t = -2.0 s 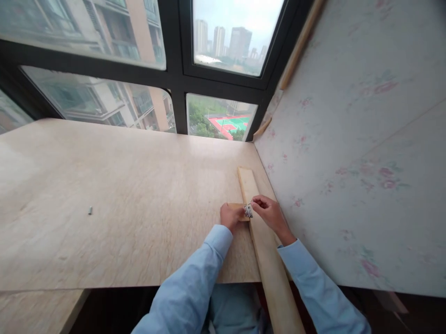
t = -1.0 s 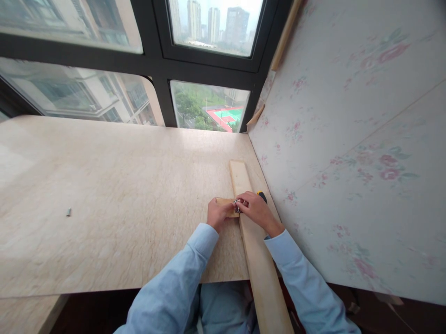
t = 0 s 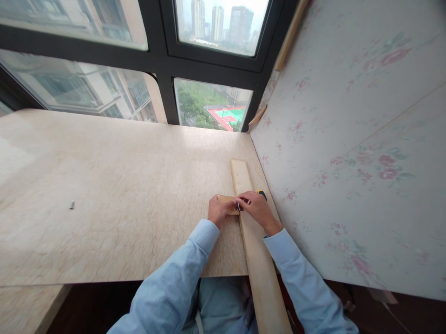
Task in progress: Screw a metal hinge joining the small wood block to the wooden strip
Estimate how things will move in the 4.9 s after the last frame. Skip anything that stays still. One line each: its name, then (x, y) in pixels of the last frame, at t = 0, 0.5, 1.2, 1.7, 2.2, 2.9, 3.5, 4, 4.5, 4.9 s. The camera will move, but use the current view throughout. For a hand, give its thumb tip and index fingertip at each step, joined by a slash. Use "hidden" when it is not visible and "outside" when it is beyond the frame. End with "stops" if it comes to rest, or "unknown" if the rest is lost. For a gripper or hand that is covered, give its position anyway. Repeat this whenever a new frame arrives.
yellow and black screwdriver: (263, 196) (264, 208) (270, 190) (264, 179) (263, 179) (257, 181) stops
right hand: (237, 199)/(236, 202) (261, 200)/(261, 196) (272, 188)/(267, 188) (264, 184)/(262, 177) (261, 186)/(260, 177) (255, 187)/(254, 181) (258, 187)/(256, 172) (255, 188)/(251, 175) (258, 187)/(254, 173) (252, 188)/(252, 177)

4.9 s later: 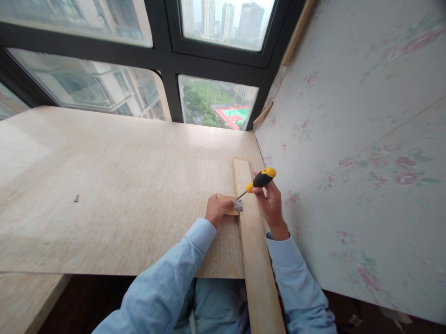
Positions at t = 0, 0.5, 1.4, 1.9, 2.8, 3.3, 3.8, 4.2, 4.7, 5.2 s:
yellow and black screwdriver: (254, 184) (254, 186) (253, 186) (248, 184) (253, 186) (253, 184) (266, 185) (265, 184) (261, 197) (261, 196)
right hand: (251, 188)/(252, 177) (247, 191)/(254, 177) (246, 192)/(245, 184) (247, 191)/(248, 180) (250, 193)/(246, 178) (252, 191)/(248, 176) (262, 187)/(260, 178) (261, 182)/(261, 184) (258, 193)/(260, 196) (258, 193)/(260, 195)

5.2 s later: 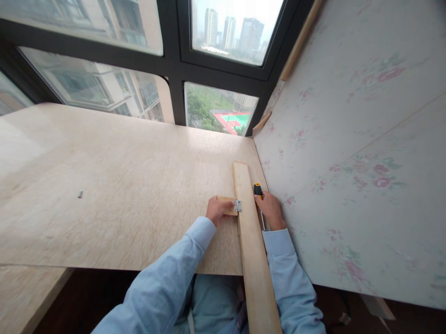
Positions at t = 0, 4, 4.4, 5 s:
small metal screw: (80, 195) (157, 174) (240, 191) (237, 205)
right hand: (256, 195)/(258, 198) (167, 176)/(168, 175) (242, 192)/(242, 190) (239, 207)/(235, 205)

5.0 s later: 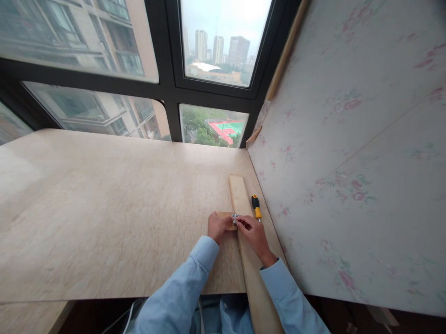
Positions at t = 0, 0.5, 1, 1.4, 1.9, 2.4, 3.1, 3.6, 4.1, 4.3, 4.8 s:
yellow and black screwdriver: (257, 210) (257, 210) (257, 210) (257, 210) (257, 210) (257, 210) (256, 211) (263, 204) (266, 200) (256, 202) (250, 205)
right hand: (238, 222)/(234, 219) (238, 223)/(232, 222) (237, 223)/(234, 225) (238, 223)/(232, 221) (236, 220)/(234, 221) (235, 215)/(233, 219) (255, 210)/(257, 214) (262, 201)/(258, 206) (262, 204)/(263, 197) (254, 207)/(254, 200) (248, 209)/(250, 203)

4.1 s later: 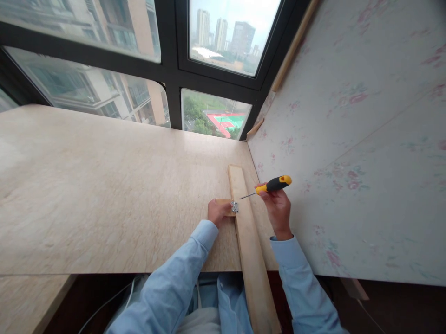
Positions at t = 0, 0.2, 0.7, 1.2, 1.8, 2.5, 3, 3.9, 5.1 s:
yellow and black screwdriver: (266, 187) (256, 190) (249, 193) (250, 196) (250, 190) (251, 191) (251, 192) (248, 191) (244, 191)
right hand: (262, 191)/(262, 185) (254, 194)/(254, 188) (248, 196)/(250, 191) (247, 197)/(251, 193) (243, 189)/(253, 188) (246, 187)/(256, 184) (246, 188)/(255, 188) (244, 189)/(251, 183) (246, 187)/(251, 174)

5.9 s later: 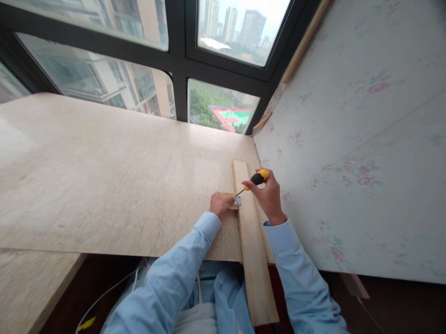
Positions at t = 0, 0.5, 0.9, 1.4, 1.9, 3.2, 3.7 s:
yellow and black screwdriver: (251, 183) (258, 179) (259, 186) (258, 186) (260, 186) (263, 184) (256, 184)
right hand: (245, 181)/(256, 171) (256, 180)/(261, 171) (259, 188)/(264, 175) (259, 187)/(263, 175) (260, 187)/(265, 174) (262, 184)/(269, 179) (256, 184)/(259, 175)

